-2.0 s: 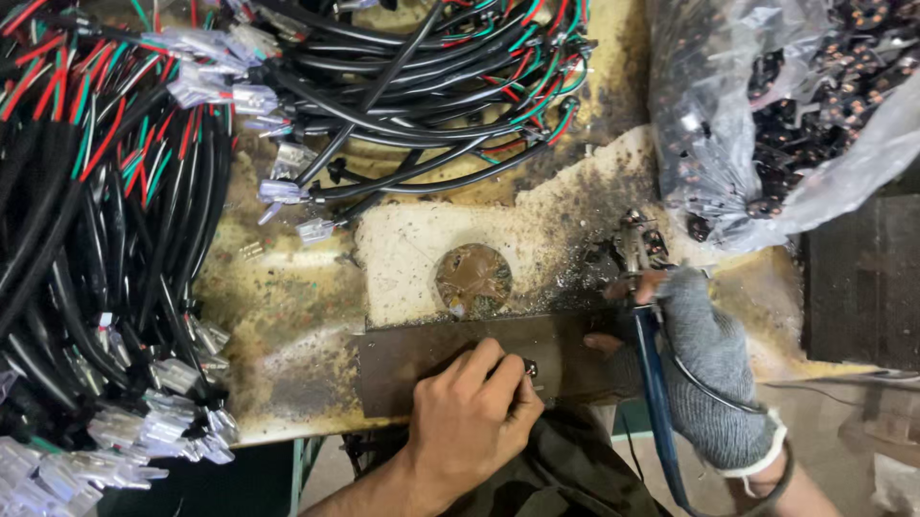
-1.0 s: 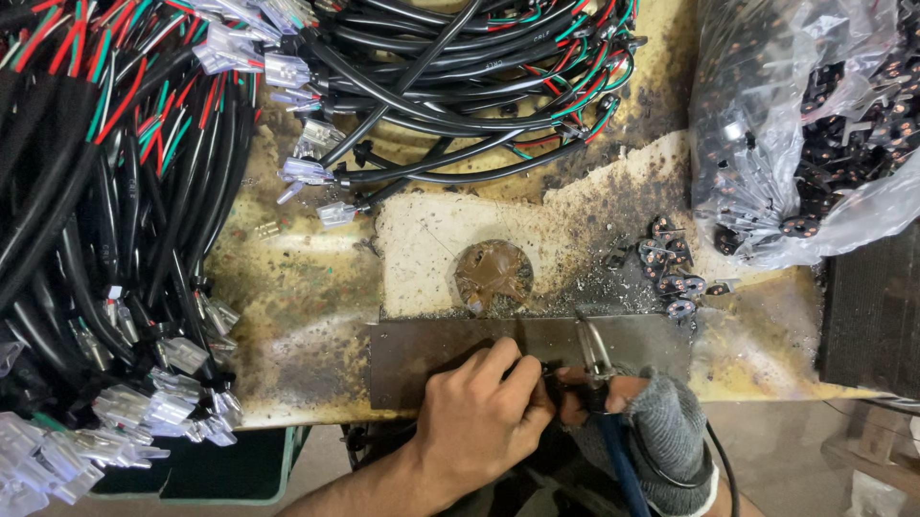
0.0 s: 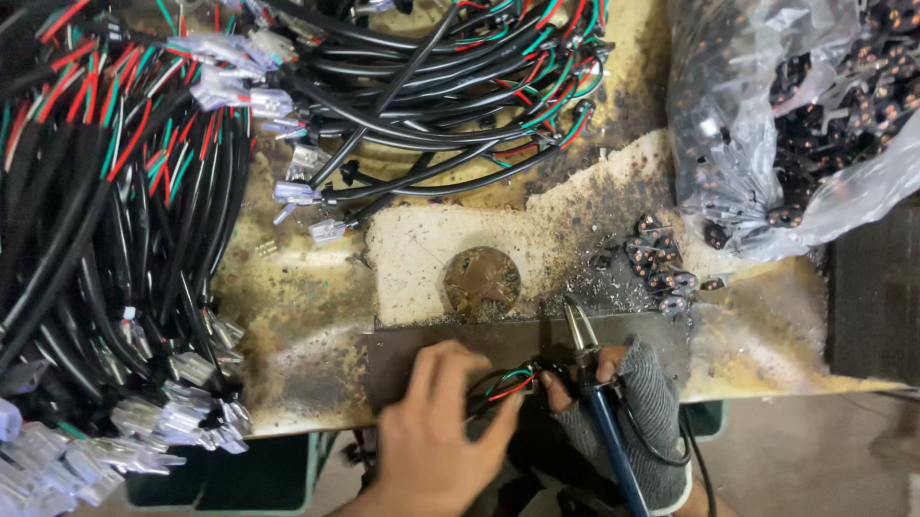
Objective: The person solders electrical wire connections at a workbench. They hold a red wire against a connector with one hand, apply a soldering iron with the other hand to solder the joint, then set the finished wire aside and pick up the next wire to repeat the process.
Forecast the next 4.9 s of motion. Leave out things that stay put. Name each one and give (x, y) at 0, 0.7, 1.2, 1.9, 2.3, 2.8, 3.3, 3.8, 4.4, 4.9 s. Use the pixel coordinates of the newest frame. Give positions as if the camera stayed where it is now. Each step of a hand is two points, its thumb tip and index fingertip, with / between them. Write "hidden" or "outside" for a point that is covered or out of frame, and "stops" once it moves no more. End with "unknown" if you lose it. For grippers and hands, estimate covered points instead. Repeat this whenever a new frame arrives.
blue-handled soldering iron: (599, 406) (588, 388) (613, 385) (598, 406) (641, 395) (621, 390) (609, 390) (625, 385) (593, 398) (632, 436)
black cable with colored wires and clear connectors: (474, 406) (444, 120) stops
black cable with colored wires and clear connectors: hidden hidden (104, 346) (442, 310) (503, 412) (482, 400) (474, 398) (477, 409) (437, 355) (469, 402)
left hand: (514, 395)/(483, 362) (206, 278)/(183, 296) outside (434, 341)/(476, 324) (520, 428)/(506, 416) (533, 377)/(523, 370) (520, 378)/(505, 370) (534, 388)/(523, 380) (476, 316)/(460, 327) (523, 387)/(508, 378)
right hand: (550, 379)/(602, 370) (542, 380)/(593, 357) (576, 382)/(607, 351) (565, 397)/(592, 373) (582, 364)/(641, 350) (557, 372)/(616, 354) (551, 366)/(606, 351) (560, 366)/(621, 339) (555, 393)/(592, 359) (599, 417)/(618, 394)

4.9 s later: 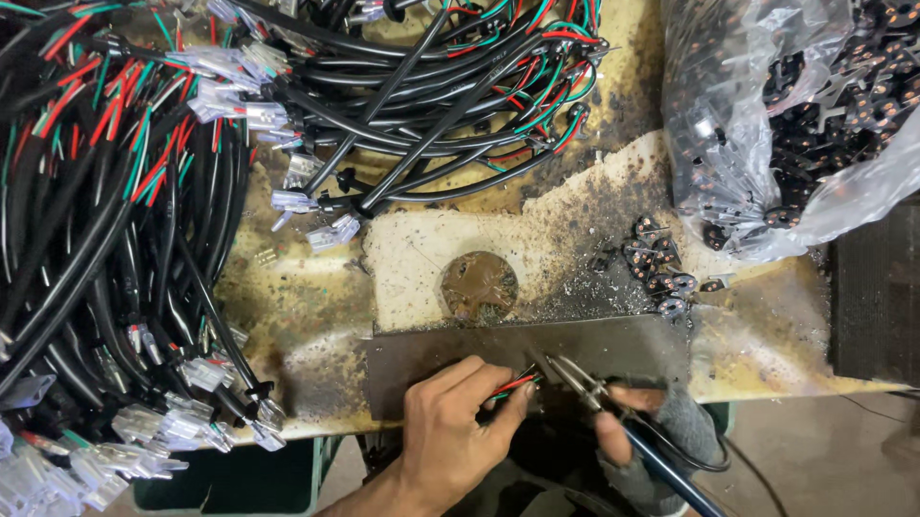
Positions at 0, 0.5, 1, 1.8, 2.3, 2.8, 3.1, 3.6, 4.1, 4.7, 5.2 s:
blue-handled soldering iron: (637, 438) (644, 456) (659, 469) (653, 479) (666, 460) (617, 441) (606, 429) (606, 404) (590, 381) (566, 386) (549, 389)
black cable with colored wires and clear connectors: (471, 405) (485, 404) (494, 411) (494, 409) (491, 405) (489, 396) (490, 387) (485, 387) (467, 389) (457, 398) (390, 367)
small black disc with copper contacts: (535, 372) (535, 372) (535, 372) (535, 372) (535, 372) (535, 372) (535, 372) (531, 373) hidden hidden (496, 334)
left hand: (526, 390)/(510, 380) (535, 389)/(514, 391) (545, 391)/(522, 399) (545, 387)/(525, 392) (542, 386)/(519, 390) (535, 378)/(516, 380) (534, 373)/(515, 374) (534, 374)/(512, 369) (505, 357)/(499, 352) (497, 374)/(494, 365) (447, 307)/(427, 332)
right hand: (604, 418)/(622, 395) (626, 418)/(637, 420) (617, 431)/(638, 436) (624, 460)/(637, 448) (641, 422)/(652, 401) (607, 416)/(605, 404) (567, 410)/(595, 406) (554, 403)/(568, 385) (537, 361)/(580, 345) (516, 359)/(561, 351) (498, 366)/(540, 351)

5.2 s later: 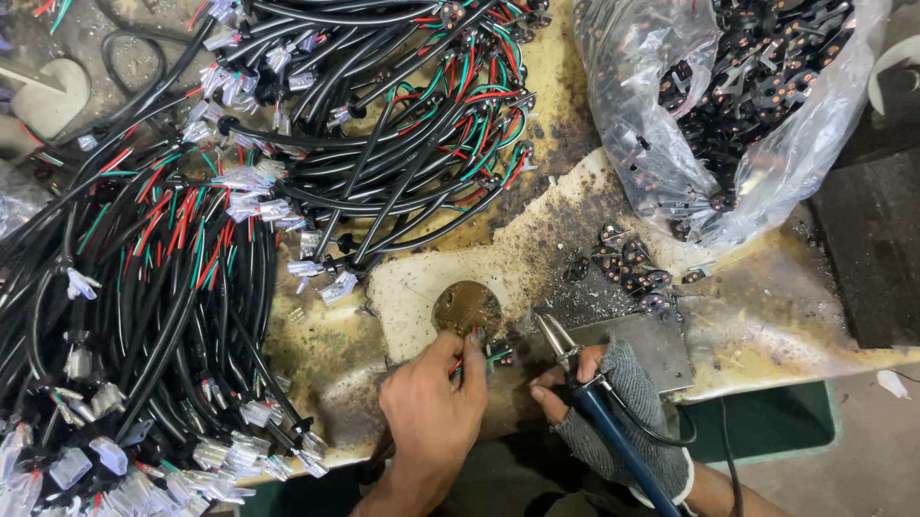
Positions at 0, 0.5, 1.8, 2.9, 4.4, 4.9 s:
blue-handled soldering iron: (597, 408) (586, 412) (668, 481) (719, 476) (724, 501) (707, 477)
black cable with colored wires and clear connectors: (430, 402) (470, 433) (508, 431) (520, 430) (505, 437) (511, 438)
small black disc with copper contacts: (502, 355) hidden (528, 389) stops
left hand: (473, 339)/(461, 365) (505, 391)/(497, 400) (546, 404)/(534, 411) (565, 402)/(542, 409) (552, 418)/(533, 414) (557, 418)/(537, 410)
right hand: (542, 392)/(579, 371) (588, 366)/(577, 380) (629, 452)/(635, 441) (667, 406)/(678, 405) (654, 457)/(678, 468) (662, 449)/(669, 436)

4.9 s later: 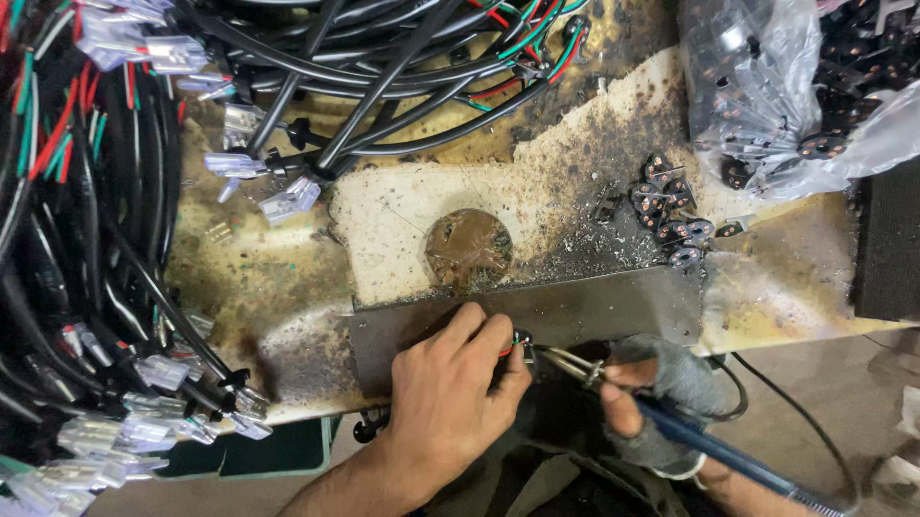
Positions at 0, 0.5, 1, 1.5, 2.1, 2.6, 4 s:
blue-handled soldering iron: (654, 412) (630, 385) (680, 304) (589, 382) (603, 350) (597, 335) (575, 320)
black cable with colored wires and clear connectors: (471, 373) (467, 376) (473, 356) (470, 355) (480, 364) (480, 355) (366, 28)
black cable with colored wires and clear connectors: (135, 258) (135, 258) (135, 258) (135, 258) (135, 258) (135, 258) (77, 302)
small black disc with copper contacts: (522, 340) (519, 345) (522, 327) (518, 322) (524, 330) (521, 314) hidden
small black disc with copper contacts: hidden hidden hidden hidden (565, 329) (565, 331) (536, 333)
left hand: (522, 354)/(501, 346) (521, 355)/(504, 346) (523, 341)/(501, 336) (517, 332)/(495, 333) (522, 339)/(505, 344) (524, 335)/(503, 338) (68, 276)/(42, 305)
right hand: (615, 385)/(623, 373) (586, 382)/(605, 336) (626, 270)/(627, 238) (572, 325)/(563, 296) (545, 337)/(600, 309) (541, 324)/(590, 292) (531, 314)/(576, 294)

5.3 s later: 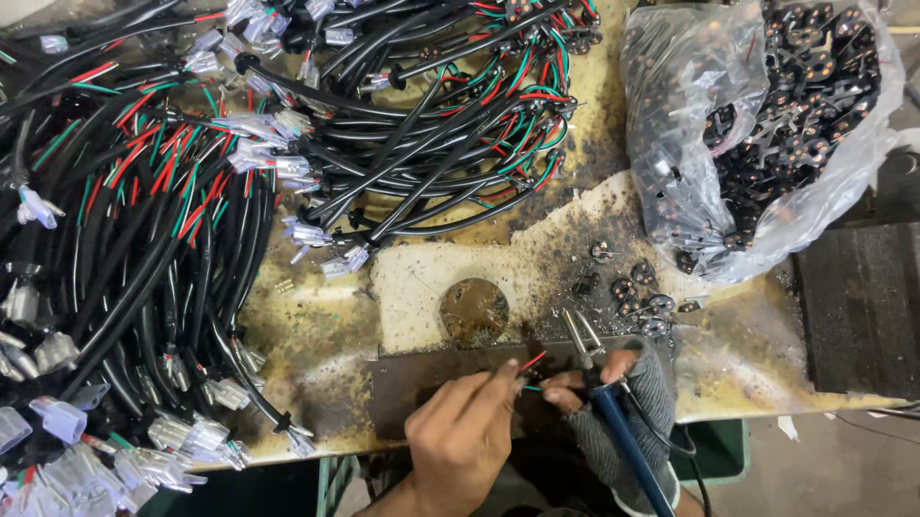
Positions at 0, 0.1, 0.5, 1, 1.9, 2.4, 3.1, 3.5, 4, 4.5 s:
blue-handled soldering iron: (609, 411) (618, 407) (626, 410) (608, 423) (601, 499) (623, 496) (636, 504) (641, 502) (646, 506) (618, 485)
black cable with colored wires and clear connectors: (492, 404) (492, 410) (489, 422) (441, 385) (469, 431) (485, 425) stops
left hand: (513, 387)/(510, 365) (514, 403)/(521, 377) (530, 400)/(521, 387) (476, 355)/(464, 356) (523, 409)/(510, 410) (536, 405)/(520, 405) stops
right hand: (557, 391)/(603, 369) (561, 387)/(615, 370) (563, 391)/(622, 375) (556, 414)/(598, 388) (562, 473)/(563, 492) (586, 469)/(590, 494) (605, 486)/(611, 475) (622, 477)/(625, 466) (610, 475)/(624, 482) (636, 439)/(620, 433)

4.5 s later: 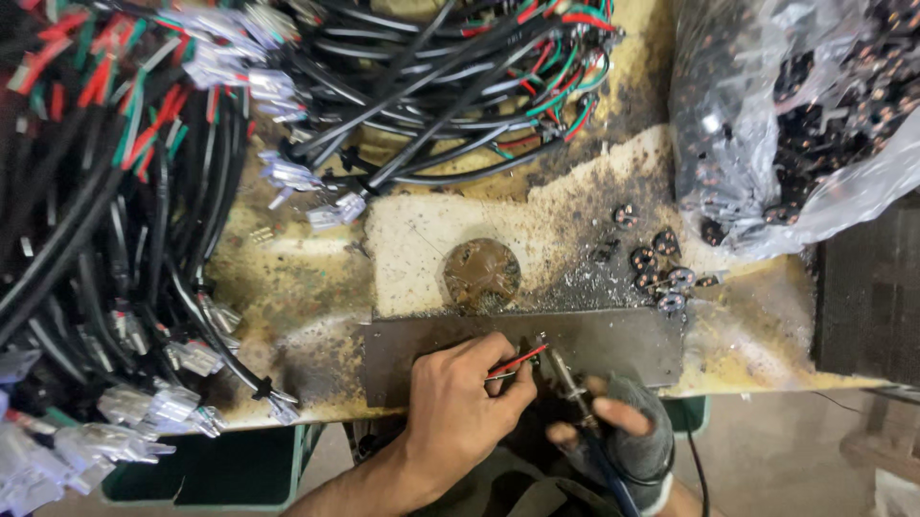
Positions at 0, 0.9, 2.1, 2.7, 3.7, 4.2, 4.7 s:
blue-handled soldering iron: (594, 441) (559, 396) (571, 370) (584, 384) (550, 382) (598, 421) (619, 441)
black cable with colored wires and clear connectors: (473, 385) (474, 363) (466, 385) (397, 351) (452, 385) (463, 387) (479, 390)
small black disc with copper contacts: (533, 352) hidden hidden (498, 325) (521, 353) (533, 367) (536, 364)
left hand: (527, 366)/(508, 368) (515, 366)/(498, 351) (506, 365)/(501, 357) (455, 299)/(438, 311) (489, 368)/(478, 364) (510, 370)/(492, 370) (518, 366)/(504, 378)
right hand: (616, 400)/(600, 393) (563, 354)/(532, 374) (524, 351)/(563, 333) (550, 397)/(597, 333) (553, 332)/(539, 341) (576, 374)/(589, 372) (597, 402)/(618, 386)

